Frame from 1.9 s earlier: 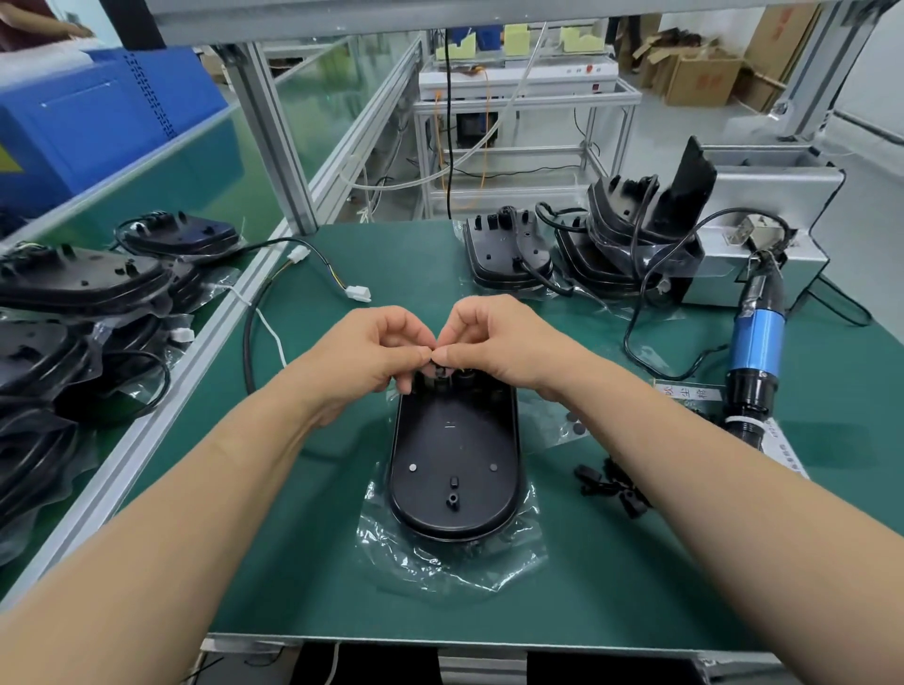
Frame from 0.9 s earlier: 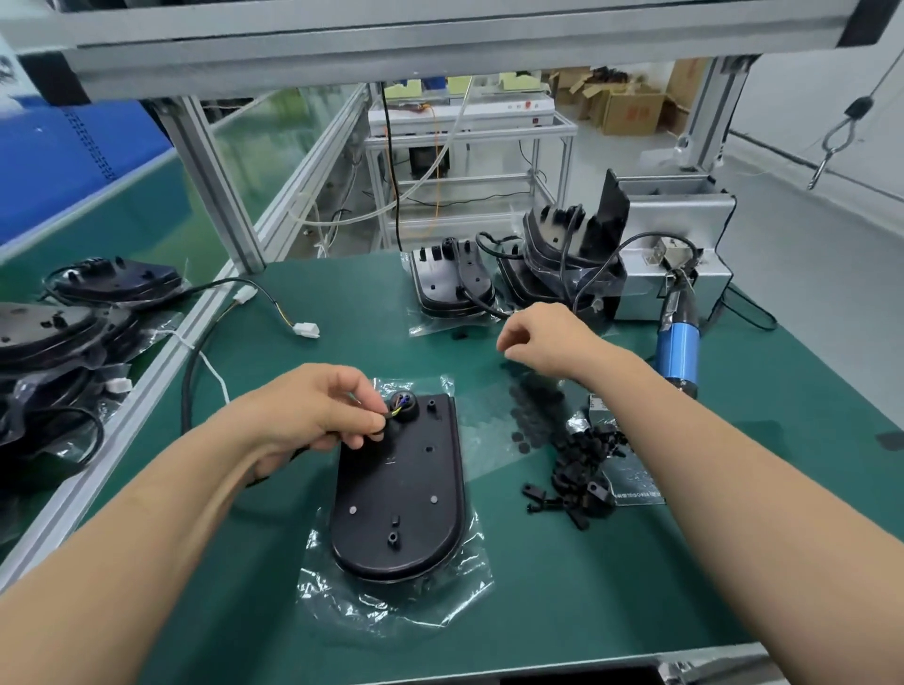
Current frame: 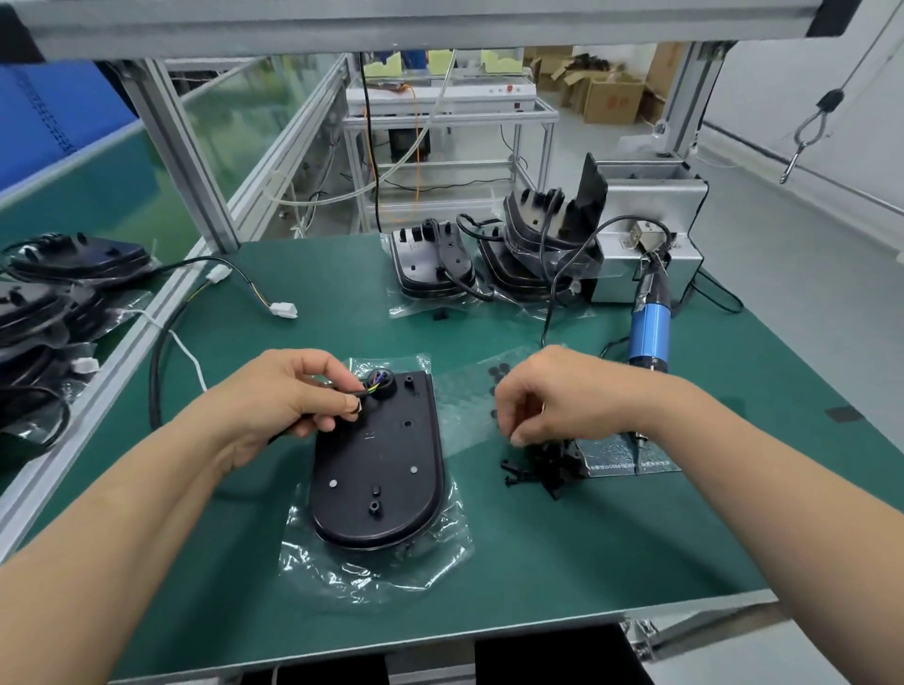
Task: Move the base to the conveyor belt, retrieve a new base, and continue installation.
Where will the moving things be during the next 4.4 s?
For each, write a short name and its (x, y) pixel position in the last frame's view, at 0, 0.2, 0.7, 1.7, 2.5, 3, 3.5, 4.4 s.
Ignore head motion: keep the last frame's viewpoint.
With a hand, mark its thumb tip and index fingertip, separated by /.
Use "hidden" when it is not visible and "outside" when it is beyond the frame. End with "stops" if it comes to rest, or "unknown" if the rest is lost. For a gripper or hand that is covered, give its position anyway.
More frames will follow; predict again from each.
black cable with white connector: (154, 388) (154, 391) (140, 391) (136, 393) (134, 378) (134, 390) (131, 396) (134, 407)
small black cable clamp: hidden hidden hidden (351, 399) (336, 367) (345, 360) (343, 356) (355, 370)
left hand: (354, 409)/(353, 396) (354, 407)/(355, 393) (350, 403)/(355, 389) (340, 408)/(352, 389) (325, 372)/(326, 366) (330, 365)/(337, 356) (347, 390)/(342, 366) (351, 398)/(347, 382)
right hand: (515, 441)/(509, 434) (499, 485)/(498, 473) (519, 444)/(508, 448) (352, 398)/(351, 395) (339, 373)/(336, 364) (350, 363)/(355, 361) (353, 359)/(345, 353) (357, 368)/(351, 356)

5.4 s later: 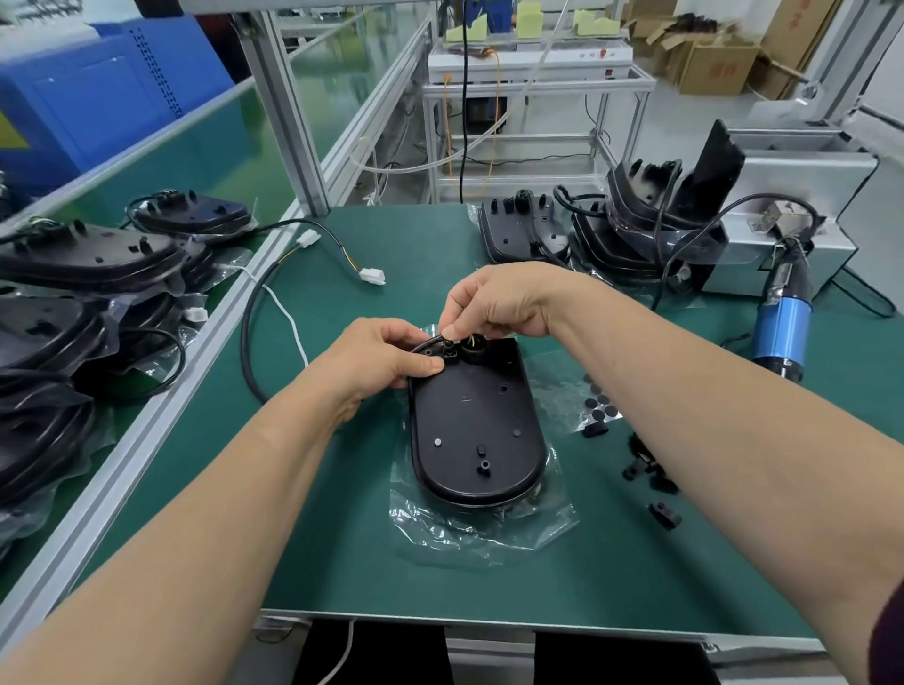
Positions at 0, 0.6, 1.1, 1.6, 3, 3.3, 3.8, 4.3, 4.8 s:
black cable with white connector: (246, 353) (246, 354) (317, 410) (314, 388) (306, 388) (310, 379) (242, 345) (239, 355) (240, 357)
left hand: (441, 366)/(438, 346) (443, 350)/(435, 342) (439, 350)/(442, 346) (440, 345)/(441, 343) (437, 347)/(439, 348) (437, 341)/(445, 349) (426, 371)/(434, 353) stops
right hand: (449, 341)/(447, 329) (448, 342)/(448, 331) (465, 320)/(455, 316) (472, 372)/(467, 347) (434, 334)/(461, 340) (439, 346)/(462, 322) (449, 347)/(456, 329) (446, 346)/(458, 325) (448, 349)/(454, 342)

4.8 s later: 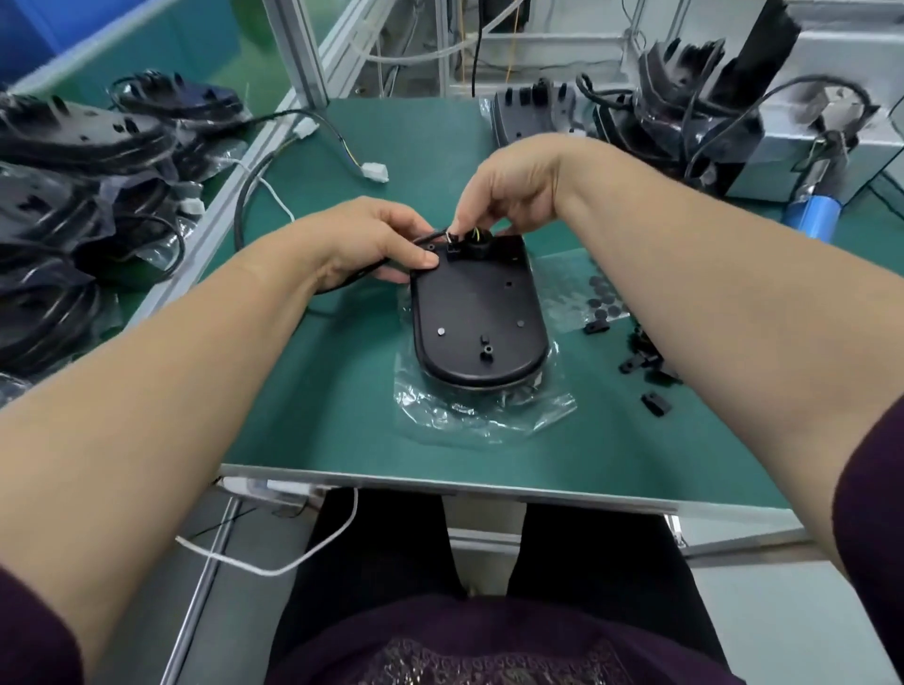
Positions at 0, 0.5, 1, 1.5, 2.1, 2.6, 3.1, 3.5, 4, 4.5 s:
right hand: (453, 245)/(458, 236) (455, 238)/(471, 212) (454, 245)/(463, 223) (458, 240)/(465, 222) (457, 238)/(468, 233) (459, 242)/(465, 229) (455, 238)/(460, 227) (462, 235)/(469, 219) (463, 242)/(465, 227) (459, 244)/(467, 231)

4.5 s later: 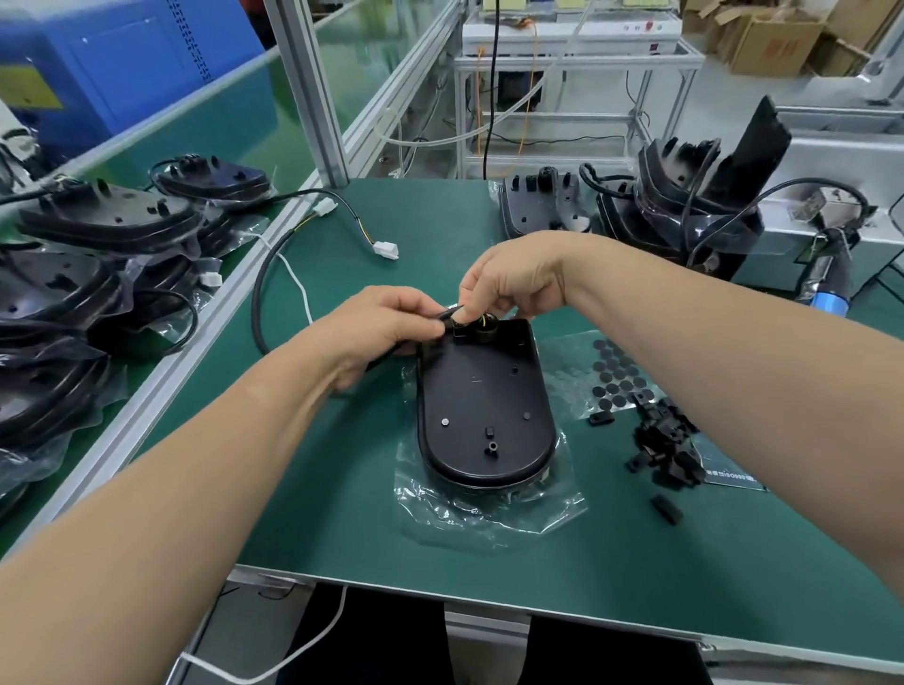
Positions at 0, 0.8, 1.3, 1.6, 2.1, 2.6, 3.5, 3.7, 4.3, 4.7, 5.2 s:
black cable with white connector: (256, 318) (257, 304) (318, 353) (311, 354) (312, 356) (309, 360) (305, 369) (247, 318) stops
left hand: (443, 334)/(449, 324) (454, 326)/(455, 326) (446, 323)/(452, 320) (445, 321)/(451, 316) (440, 327)/(446, 324) (448, 325)/(452, 325) (444, 348)/(450, 336) (452, 361)/(445, 342) (449, 361)/(445, 346) (448, 360)/(442, 346) (450, 357)/(446, 340)
right hand: (462, 327)/(469, 316) (457, 312)/(462, 282) (471, 350)/(480, 328) (469, 350)/(474, 326) (469, 312)/(475, 324) (462, 323)/(471, 322) (454, 329)/(463, 326) (450, 324)/(467, 320) (456, 331)/(462, 324) (454, 326)/(461, 319) (461, 324)/(469, 319)

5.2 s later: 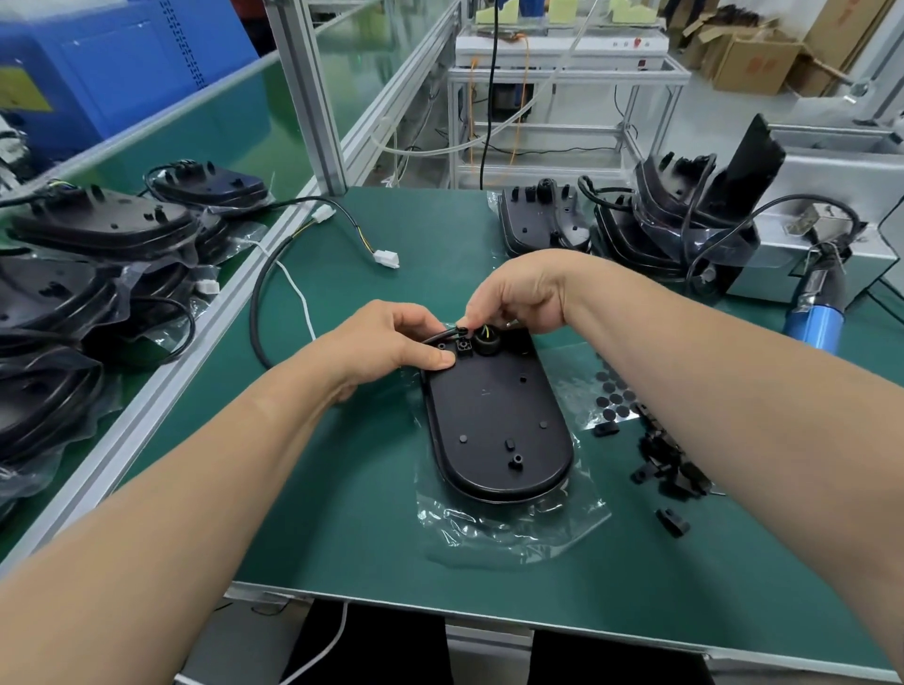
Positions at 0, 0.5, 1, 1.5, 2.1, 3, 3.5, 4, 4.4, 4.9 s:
blue and black electric screwdriver: (814, 331) (814, 331) (814, 331) (814, 331) (773, 279) (691, 175) (584, 142) (529, 156) (522, 159) (515, 165)
left hand: (456, 367)/(451, 350) (452, 365)/(446, 350) (453, 368)/(451, 347) (457, 348)/(456, 339) (467, 349)/(463, 336) (462, 345)/(464, 335) stops
right hand: (465, 333)/(475, 329) (465, 328)/(468, 331) (462, 337)/(464, 324) (454, 331)/(464, 321) (720, 281)/(788, 271) (755, 52)/(672, 114) (550, 73)/(573, 84) (480, 87)/(507, 109) (476, 87)/(504, 110) (466, 94)/(491, 113)

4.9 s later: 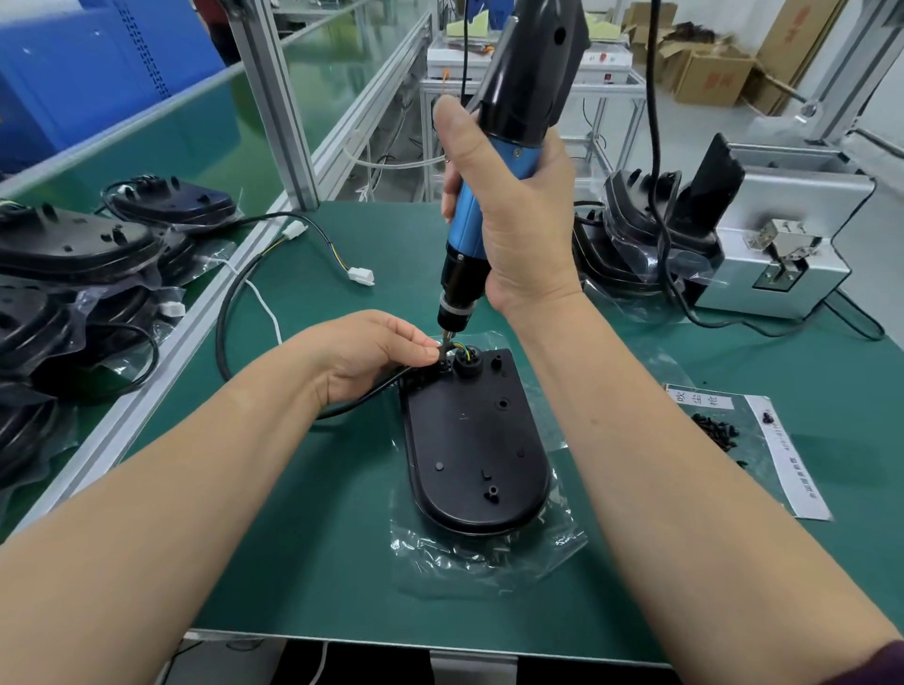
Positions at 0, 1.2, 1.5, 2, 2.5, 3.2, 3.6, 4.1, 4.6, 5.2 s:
blue and black electric screwdriver: (487, 195) (464, 198) (457, 210) (494, 209) (481, 217) (476, 213) (477, 212) (464, 214) (459, 216) (559, 153)
right hand: (436, 122)/(462, 140) (390, 155)/(433, 152) (375, 168)/(419, 172) (420, 147)/(463, 173) (407, 159)/(449, 185) (401, 157)/(441, 180) (403, 157)/(442, 185) (390, 164)/(424, 185) (401, 192)/(423, 195) (471, 88)/(507, 113)

